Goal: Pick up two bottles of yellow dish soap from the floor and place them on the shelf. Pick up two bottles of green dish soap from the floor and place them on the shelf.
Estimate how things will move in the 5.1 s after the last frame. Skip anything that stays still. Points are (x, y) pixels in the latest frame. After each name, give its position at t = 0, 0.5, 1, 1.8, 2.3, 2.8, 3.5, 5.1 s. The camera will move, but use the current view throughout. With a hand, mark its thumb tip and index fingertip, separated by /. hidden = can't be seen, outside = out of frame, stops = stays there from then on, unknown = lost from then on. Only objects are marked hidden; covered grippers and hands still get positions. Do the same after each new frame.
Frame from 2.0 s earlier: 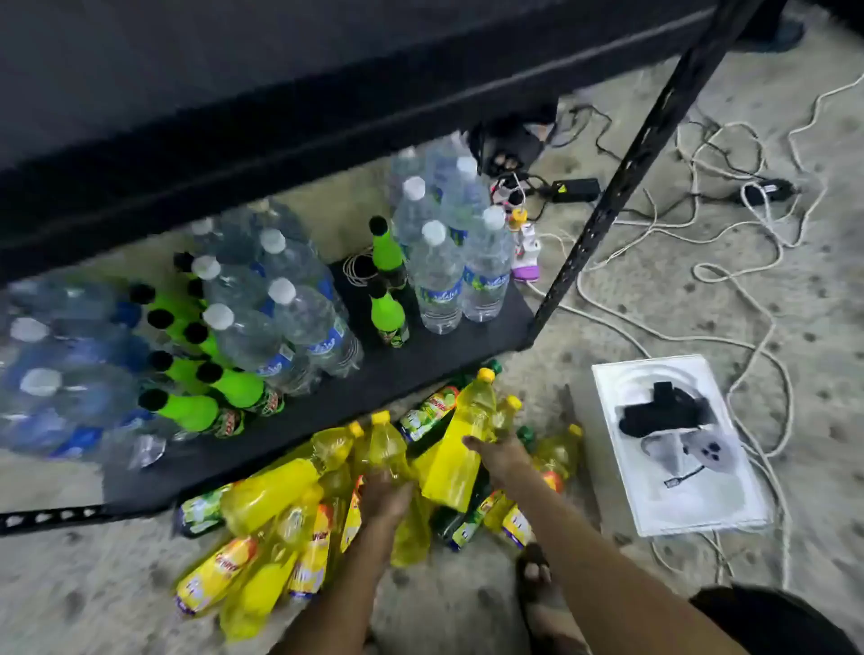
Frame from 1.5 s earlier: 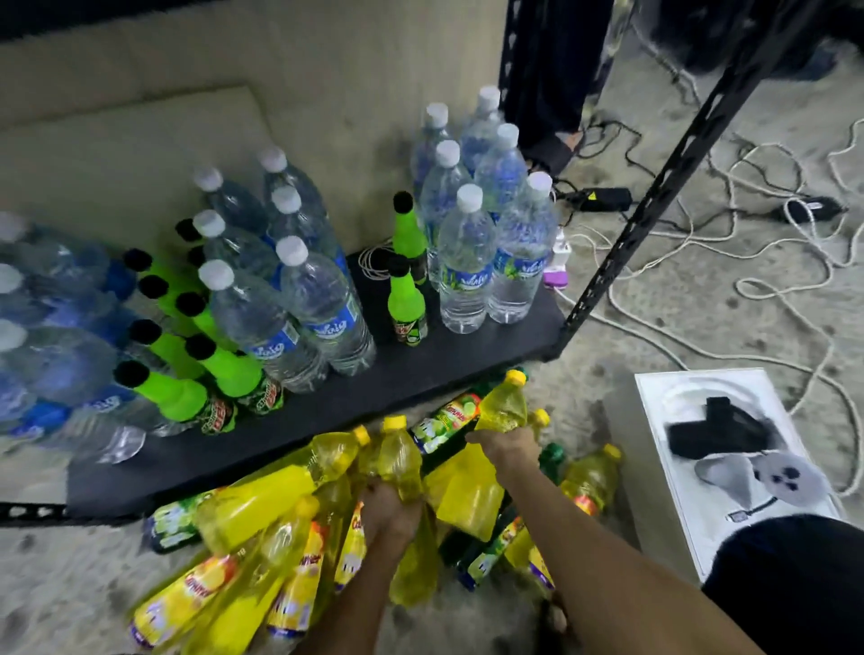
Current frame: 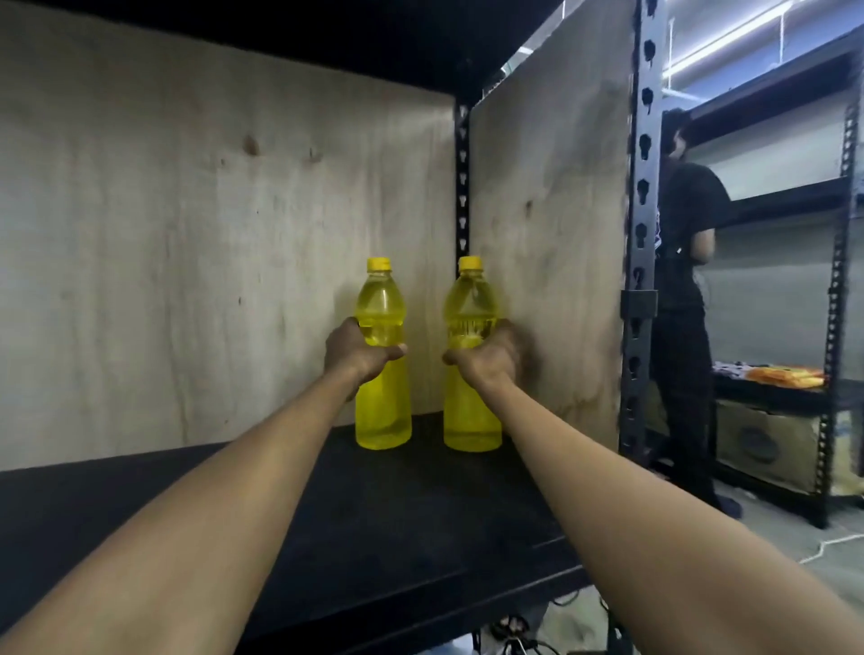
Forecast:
yellow dish soap bottle: (382, 355) (378, 336) stops
yellow dish soap bottle: (412, 439) hidden hidden outside outside outside (350, 349) hidden
yellow dish soap bottle: (517, 431) hidden hidden outside outside outside (529, 363) hidden
left hand: (408, 346)/(372, 333) (310, 466)/(281, 402) unknown
right hand: (439, 353)/(486, 333) (469, 566)/(493, 503) outside outside outside outside (479, 411)/(572, 354) outside

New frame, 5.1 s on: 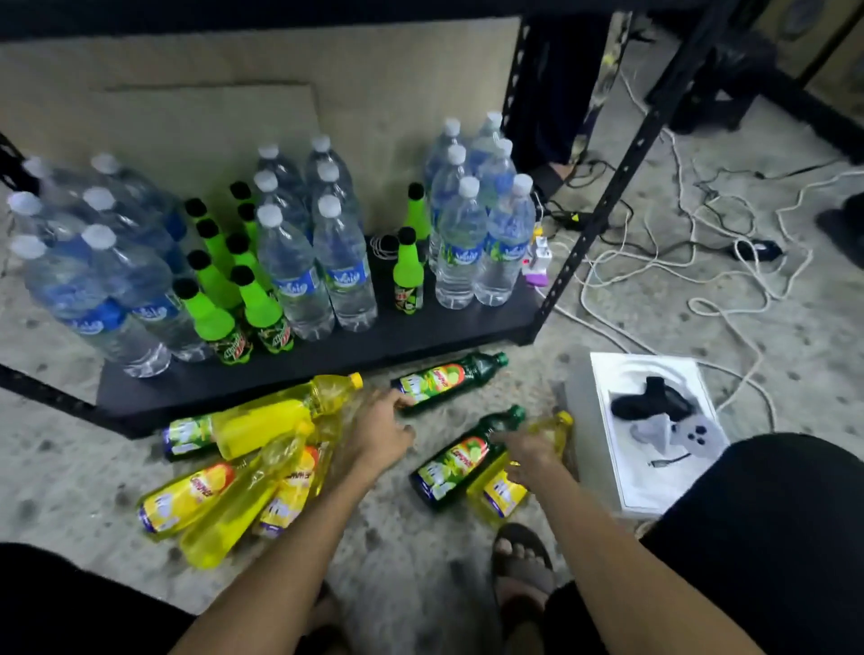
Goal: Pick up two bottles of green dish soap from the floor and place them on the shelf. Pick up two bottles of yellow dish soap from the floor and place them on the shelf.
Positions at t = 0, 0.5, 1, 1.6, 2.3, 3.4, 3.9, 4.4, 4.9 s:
green dish soap bottle: (445, 381) (449, 376) (439, 383) (449, 213) outside hidden hidden hidden outside
green dish soap bottle: (463, 459) (467, 460) (461, 453) (552, 293) outside outside stops
yellow dish soap bottle: (243, 500) (243, 500) (243, 500) (243, 500) (243, 500) (243, 500) (245, 502) (250, 498) (245, 359)
yellow dish soap bottle: (520, 470) (520, 470) (520, 470) (520, 470) (520, 470) (520, 470) (515, 462) (457, 424) (439, 343)
left hand: (408, 429)/(414, 405) (455, 395)/(446, 361) (444, 401)/(430, 367) (493, 244)/(419, 180) outside (378, 384)/(371, 366) (317, 470)/(279, 440) (283, 479)/(258, 470) (258, 352)/(237, 353)
right hand: (483, 444)/(497, 449) (445, 422)/(487, 453) (453, 424)/(488, 443) (532, 284)/(585, 256) outside (494, 391)/(523, 388) (499, 435)/(537, 459) (440, 417)/(476, 411) (410, 339)/(451, 309)

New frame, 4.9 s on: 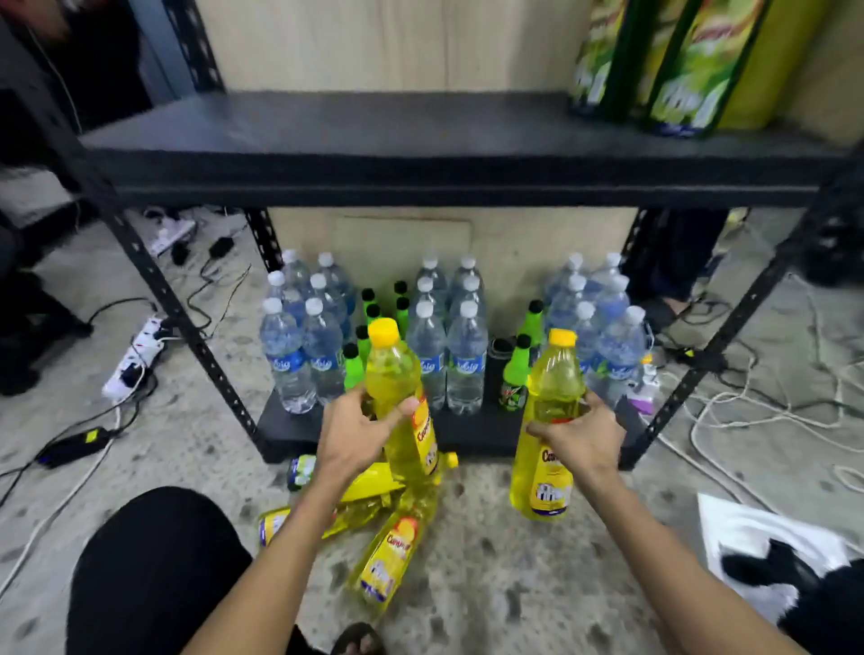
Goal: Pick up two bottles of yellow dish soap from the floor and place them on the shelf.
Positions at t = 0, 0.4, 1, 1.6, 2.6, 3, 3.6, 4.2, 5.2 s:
yellow dish soap bottle: (401, 405) (527, 72) outside outside stops
yellow dish soap bottle: (549, 427) (786, 122) outside outside hidden hidden (668, 6) stops
yellow dish soap bottle: (378, 479) hidden hidden hidden (395, 474) (398, 473) (484, 275) outside (582, 51)
yellow dish soap bottle: (393, 547) hidden hidden hidden (400, 566) (414, 529) (654, 312) outside hidden
left hand: (418, 400)/(398, 399) (579, 30)/(523, 62) outside outside (390, 487)/(391, 446) (397, 480)/(392, 444) (535, 304)/(503, 230) outside (327, 307)/(337, 298)
right hand: (523, 420)/(560, 405) (727, 115)/(804, 83) outside outside (385, 533)/(418, 553) (401, 508)/(422, 524) (620, 302)/(663, 295) outside (417, 396)/(444, 389)

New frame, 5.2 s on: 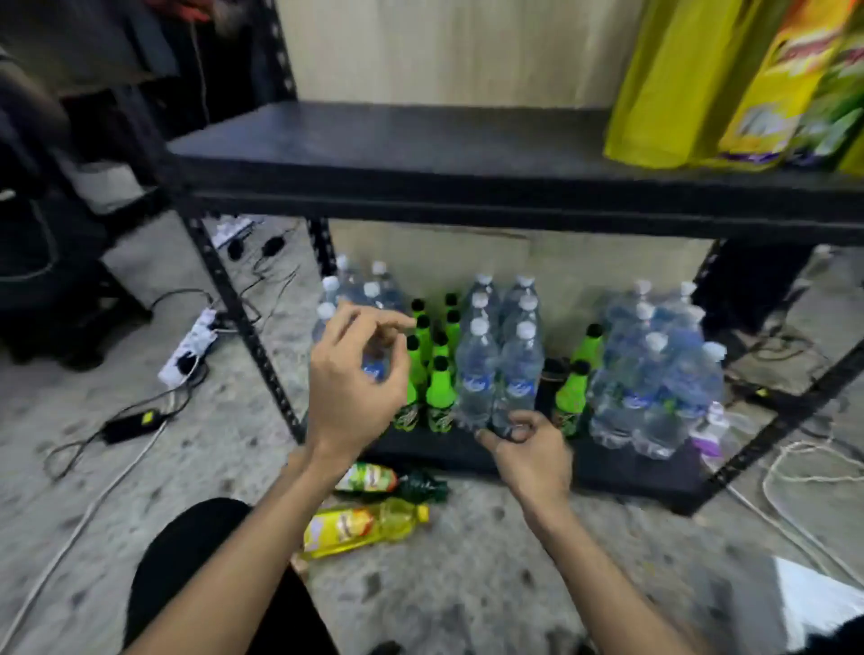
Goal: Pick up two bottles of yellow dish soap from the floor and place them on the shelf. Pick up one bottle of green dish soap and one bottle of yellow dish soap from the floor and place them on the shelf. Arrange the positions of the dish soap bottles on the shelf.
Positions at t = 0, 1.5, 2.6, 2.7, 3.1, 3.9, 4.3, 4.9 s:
yellow dish soap bottle: (671, 74) (671, 74) (671, 74) (671, 74) (671, 74) (671, 74) (667, 62) (653, 62)
green dish soap bottle: (385, 481) (378, 492) outside outside (484, 15) outside outside outside
yellow dish soap bottle: (358, 527) (443, 574) outside outside outside outside stops
left hand: (397, 332)/(409, 323) (383, 506)/(394, 476) outside outside outside (530, 24)/outside (697, 85)/(635, 23) (684, 84)/(645, 37)
right hand: (474, 427)/(502, 421) (439, 536)/(456, 567) outside outside outside outside outside outside

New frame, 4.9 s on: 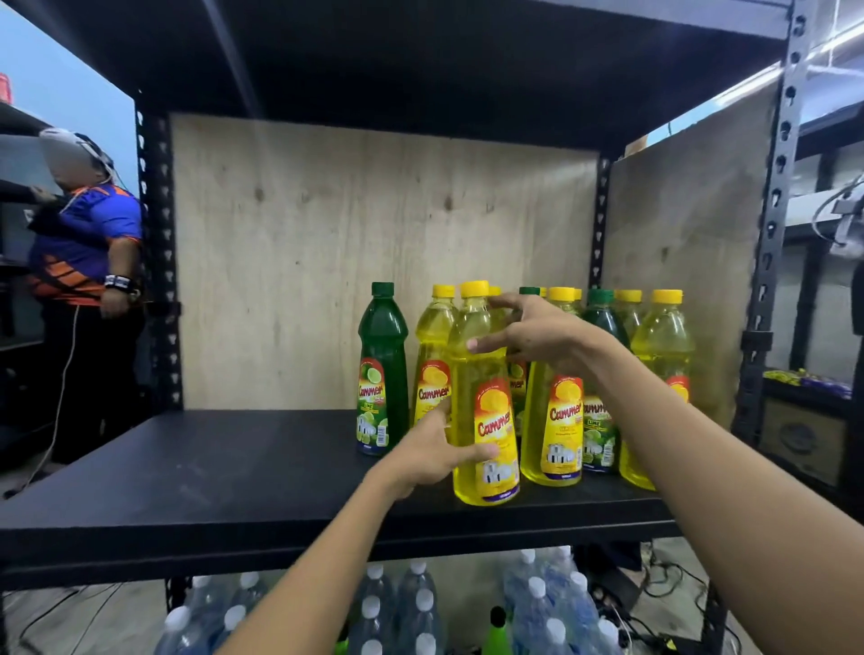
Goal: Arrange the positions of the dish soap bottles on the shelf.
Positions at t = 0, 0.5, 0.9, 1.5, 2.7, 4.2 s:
yellow dish soap bottle: (555, 392) (555, 392) hidden hidden (555, 382) (204, 362)
yellow dish soap bottle: (482, 396) (378, 375) (233, 341) (236, 348) (241, 358) (241, 358)
left hand: (502, 449)/(470, 401) (428, 437)/(342, 384) (270, 393)/(220, 358) (264, 393)/(224, 371) (578, 464)/(520, 413) (230, 432)/(199, 395)
right hand: (461, 353)/(483, 304) (344, 328)/(396, 284) (198, 298)/(243, 280) (204, 318)/(245, 300) (530, 352)/(577, 326) (159, 328)/(216, 313)

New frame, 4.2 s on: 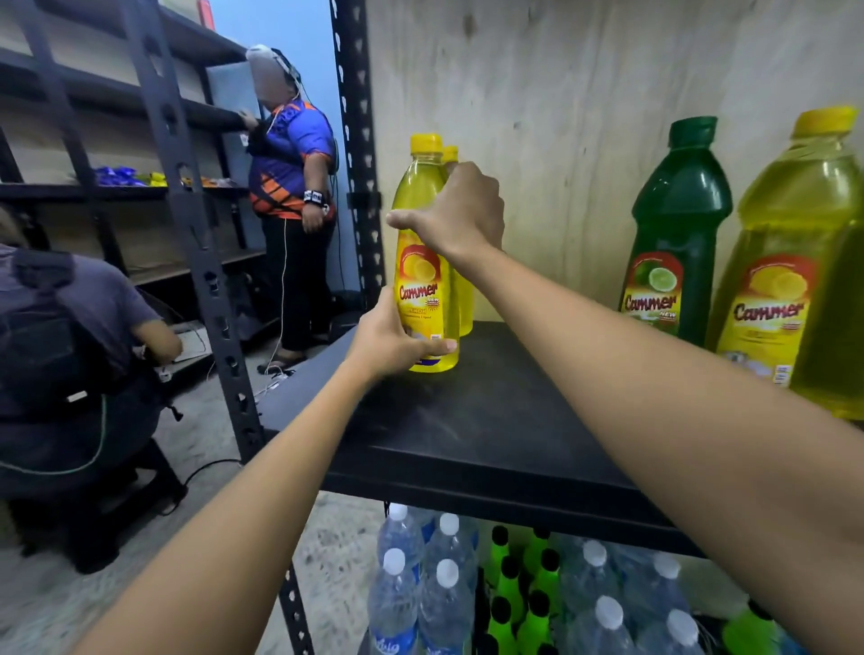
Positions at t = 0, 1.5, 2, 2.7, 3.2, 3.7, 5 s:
yellow dish soap bottle: (840, 331) (840, 331) (840, 331) (840, 331) (840, 331) (840, 331) outside
green dish soap bottle: (672, 257) (672, 257) (672, 257) (672, 257) (679, 268) (586, 247) (602, 242)
yellow dish soap bottle: (783, 270) (854, 283) (528, 267) (399, 277) (442, 286) stops
left hand: (457, 344)/(417, 298) outside/(733, 293) (556, 341)/(460, 277) (430, 348)/(333, 292) (710, 367)/(625, 318) (607, 317)/(556, 285) outside/(837, 268)
right hand: (379, 211)/(436, 192) (855, 239)/outside (493, 182)/(548, 121) (366, 215)/(422, 162) (650, 240)/(711, 187) (586, 231)/(614, 180) outside

